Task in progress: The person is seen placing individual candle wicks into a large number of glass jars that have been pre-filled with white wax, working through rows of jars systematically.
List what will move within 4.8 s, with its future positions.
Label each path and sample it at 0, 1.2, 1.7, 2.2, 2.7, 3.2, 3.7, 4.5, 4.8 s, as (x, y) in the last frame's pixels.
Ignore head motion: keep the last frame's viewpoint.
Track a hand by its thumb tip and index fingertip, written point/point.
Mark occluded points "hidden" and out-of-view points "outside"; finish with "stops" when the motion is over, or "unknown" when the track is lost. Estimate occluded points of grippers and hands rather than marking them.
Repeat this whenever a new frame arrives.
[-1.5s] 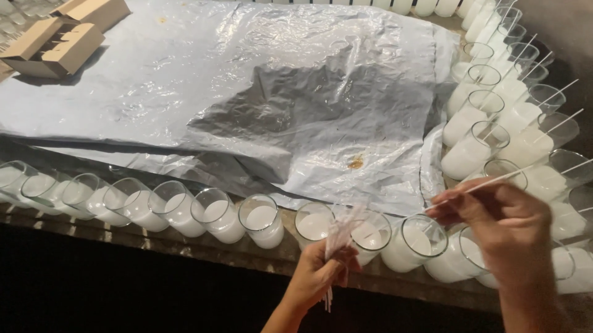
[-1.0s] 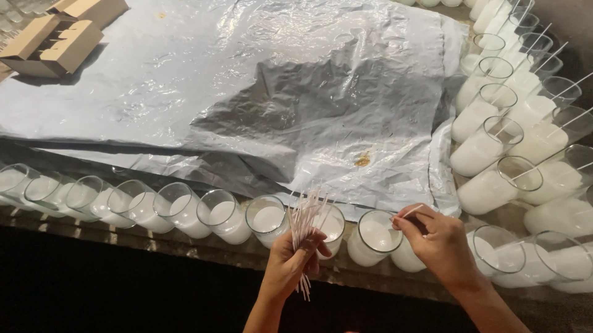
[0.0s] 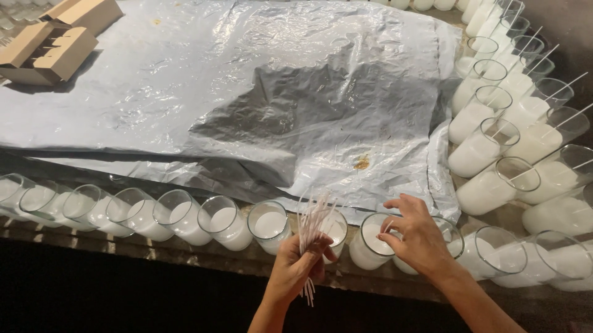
bundle of white wicks: (309, 239) (261, 241) (259, 239) (261, 238) (273, 239) (281, 245) (235, 232) (202, 216) (194, 217)
single white wick: hidden (343, 211) (339, 213) (331, 222) (328, 229) stops
single white wick: hidden hidden hidden hidden hidden (292, 225) (309, 187) (272, 210) (273, 213)
left hand: (324, 241)/(332, 245) (274, 243)/(283, 244) (272, 241)/(281, 244) (273, 240)/(282, 243) (286, 243)/(296, 244) (294, 247)/(303, 251) (245, 235)/(256, 240) (209, 221)/(225, 226) (202, 220)/(217, 227)
right hand: (379, 237)/(385, 237) (341, 217)/(339, 216) (335, 219)/(337, 218) (326, 231)/(329, 227) (324, 234)/(323, 214) (294, 234)/(293, 235) (307, 190)/(309, 190) (273, 216)/(275, 217) (275, 220)/(279, 221)

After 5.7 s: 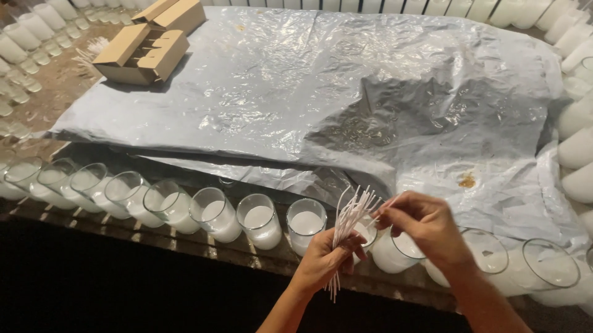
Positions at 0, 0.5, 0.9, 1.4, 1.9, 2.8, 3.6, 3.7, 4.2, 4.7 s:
bundle of white wicks: (342, 231) (293, 243) (292, 242) (292, 243) (304, 243) (262, 213) (243, 211) stops
single white wick: (380, 213) (376, 216) (365, 214) (357, 222) (357, 222) hidden hidden hidden hidden hidden
single white wick: hidden hidden hidden hidden hidden (305, 187) (322, 208) stops
left hand: (359, 239)/(364, 245) (305, 246)/(316, 245) (305, 245)/(313, 247) (306, 244)/(314, 247) (318, 247)/(327, 244) (267, 225)/(275, 225) (253, 220)/(259, 225) stops
right hand: (384, 216)/(380, 213) (369, 226)/(372, 226) (360, 225)/(366, 229) (354, 233)/(359, 233) (359, 229)/(356, 214) (293, 196)/(292, 196) (315, 212)/(316, 216) (315, 211)/(316, 216) (319, 212)/(321, 217) (321, 211)/(322, 211)

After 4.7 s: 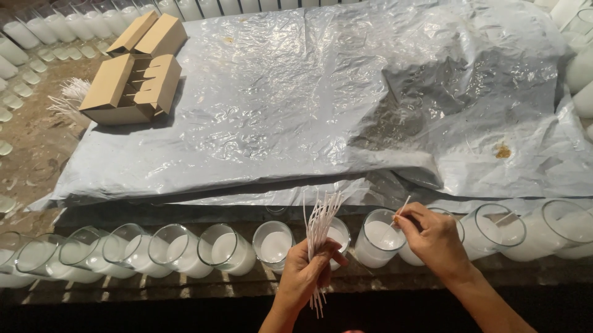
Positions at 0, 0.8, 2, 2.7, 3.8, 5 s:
bundle of white wicks: (316, 240) (310, 229) (316, 241) (310, 245) (326, 248) (285, 247)
single white wick: (399, 213) (371, 238) (406, 209) (391, 212) stops
left hand: (332, 248)/(340, 250) (328, 230)/(340, 238) (334, 249)/(346, 232) (333, 248)/(342, 239) (337, 254)/(343, 244) (289, 256)/(295, 256)
right hand: (396, 219)/(397, 219) (381, 233)/(368, 226) (396, 226)/(396, 221) (385, 228)/(387, 229) (397, 234)/(391, 210) (352, 206)/(347, 209)

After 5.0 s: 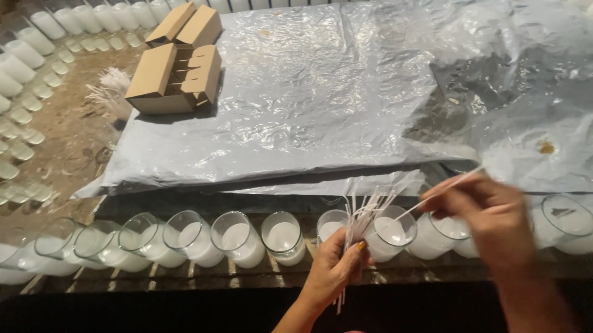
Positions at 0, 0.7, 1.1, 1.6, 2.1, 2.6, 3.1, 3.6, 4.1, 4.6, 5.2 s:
bundle of white wicks: (353, 236) (323, 231) (327, 229) (336, 232) (337, 233) (292, 234) (266, 229) (277, 237) (282, 238) (257, 249) (262, 247)
single white wick: (435, 195) (412, 212) (401, 216) (396, 217) stops
single white wick: hidden hidden hidden hidden hidden (358, 217) (312, 223) (316, 203) (360, 211) (350, 214) (339, 223)
left hand: (359, 245)/(364, 245) (331, 236)/(339, 233) (334, 237)/(342, 234) (343, 239)/(351, 236) (346, 238)/(354, 236) (299, 241)/(307, 239) (280, 232)/(289, 239) (297, 247)/(301, 249) (299, 244)/(306, 235) (273, 246)/(284, 240) (279, 244)/(291, 241)
right hand: (440, 192)/(435, 196) (404, 219)/(404, 220) (394, 226)/(398, 227) (390, 231)/(390, 220) (351, 225)/(350, 224) (372, 210)/(368, 212) (327, 231)/(320, 225) (342, 224)/(339, 218) (364, 210)/(364, 207) (347, 224)/(346, 219) (335, 232)/(340, 229)

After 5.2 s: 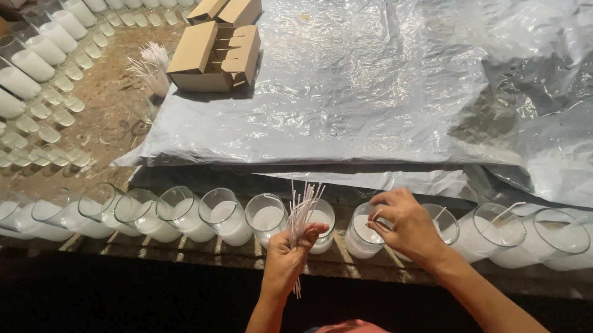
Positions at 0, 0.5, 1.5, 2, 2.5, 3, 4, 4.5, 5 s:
bundle of white wicks: (296, 231) (301, 234) (255, 232) (241, 225) (240, 221) (251, 222) (198, 218) stops
single white wick: hidden hidden (328, 204) (318, 212) (314, 210) hidden hidden hidden hidden
left hand: (315, 230)/(326, 228) (314, 236)/(324, 233) (264, 235)/(271, 235) (250, 228)/(258, 228) (248, 226)/(257, 227) (259, 226)/(268, 224) (205, 223)/(214, 224) stops
right hand: (367, 225)/(373, 222) (366, 225)/(365, 205) (336, 213)/(336, 206) (324, 217)/(326, 215) (317, 220)/(323, 218) (292, 215)/(293, 201) (266, 209)/(268, 210) (268, 208)/(272, 209) (274, 216)/(279, 216)

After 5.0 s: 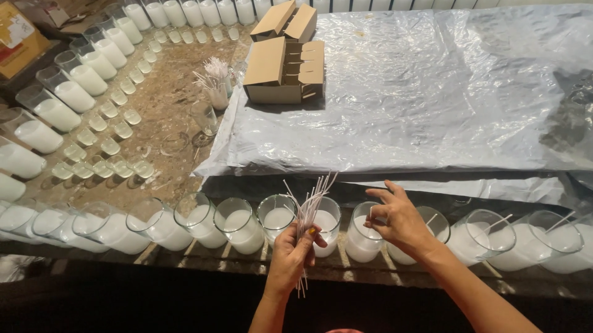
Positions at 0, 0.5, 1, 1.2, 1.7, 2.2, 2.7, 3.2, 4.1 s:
bundle of white wicks: (305, 226) (321, 227) (317, 235) (302, 235) (259, 230) (257, 226) (269, 226) (262, 219) (229, 221)
single white wick: hidden (335, 215) (357, 188) (354, 199) (331, 199) (325, 207) (326, 212) hidden hidden
single white wick: hidden hidden hidden hidden hidden hidden hidden (271, 207) (288, 193)
left hand: (313, 229)/(320, 230) (330, 231)/(338, 230) (331, 237)/(335, 238) (312, 239)/(318, 238) (271, 229)/(275, 230) (267, 229)/(272, 229) (278, 230)/(285, 229) (270, 224)/(280, 221) (236, 225)/(245, 224)
right hand: (366, 225)/(371, 226) (334, 219)/(334, 219) (352, 191)/(353, 195) (370, 185)/(367, 185) (326, 211)/(328, 213) (320, 218)/(328, 219) (325, 227)/(329, 226) (272, 211)/(274, 211) (283, 204)/(282, 201)

